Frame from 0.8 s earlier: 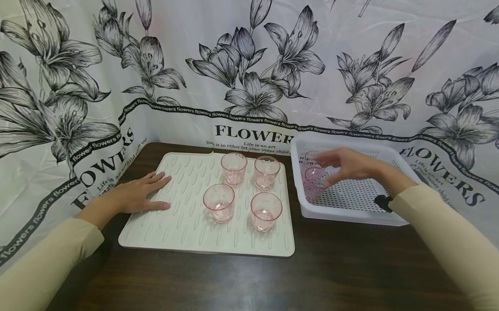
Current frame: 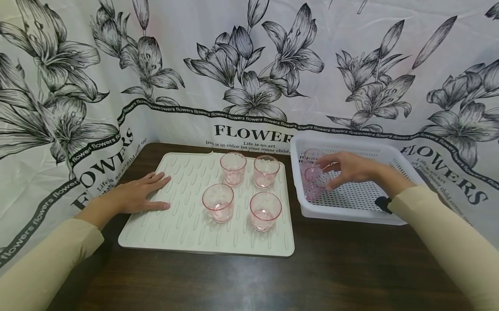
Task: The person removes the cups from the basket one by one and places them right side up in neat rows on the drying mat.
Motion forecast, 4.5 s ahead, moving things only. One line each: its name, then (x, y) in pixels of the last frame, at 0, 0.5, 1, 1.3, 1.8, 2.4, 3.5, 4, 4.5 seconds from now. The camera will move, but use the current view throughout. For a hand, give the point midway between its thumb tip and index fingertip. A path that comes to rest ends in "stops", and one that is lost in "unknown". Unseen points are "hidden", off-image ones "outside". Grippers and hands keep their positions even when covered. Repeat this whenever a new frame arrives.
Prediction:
clear pink cup: (314, 182) (315, 183) (315, 180) (316, 172) (313, 155) (276, 148) (200, 166) (181, 185) (177, 197)
right hand: (316, 177) (313, 182) (314, 176) (317, 166) (312, 149) (277, 140) (193, 161) (173, 181) (169, 192)

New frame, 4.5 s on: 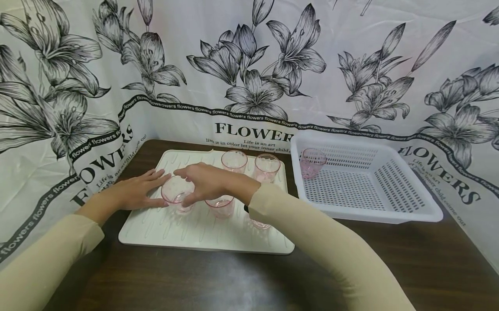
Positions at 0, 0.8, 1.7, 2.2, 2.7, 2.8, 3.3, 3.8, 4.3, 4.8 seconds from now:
right hand: (172, 189) (170, 190) (208, 147) (272, 135) (302, 147) (304, 150) (308, 156) stops

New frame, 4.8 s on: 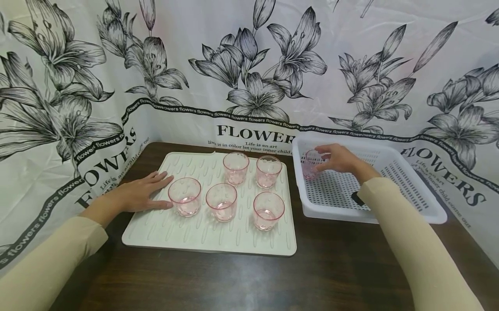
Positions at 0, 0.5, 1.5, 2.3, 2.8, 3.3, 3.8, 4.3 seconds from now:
clear pink cup: (313, 163) (318, 153) (299, 129) (247, 135) (220, 141) (205, 151) (200, 164) hidden
right hand: (311, 159) (316, 147) (296, 121) (239, 126) (210, 135) (197, 147) (191, 160) unknown

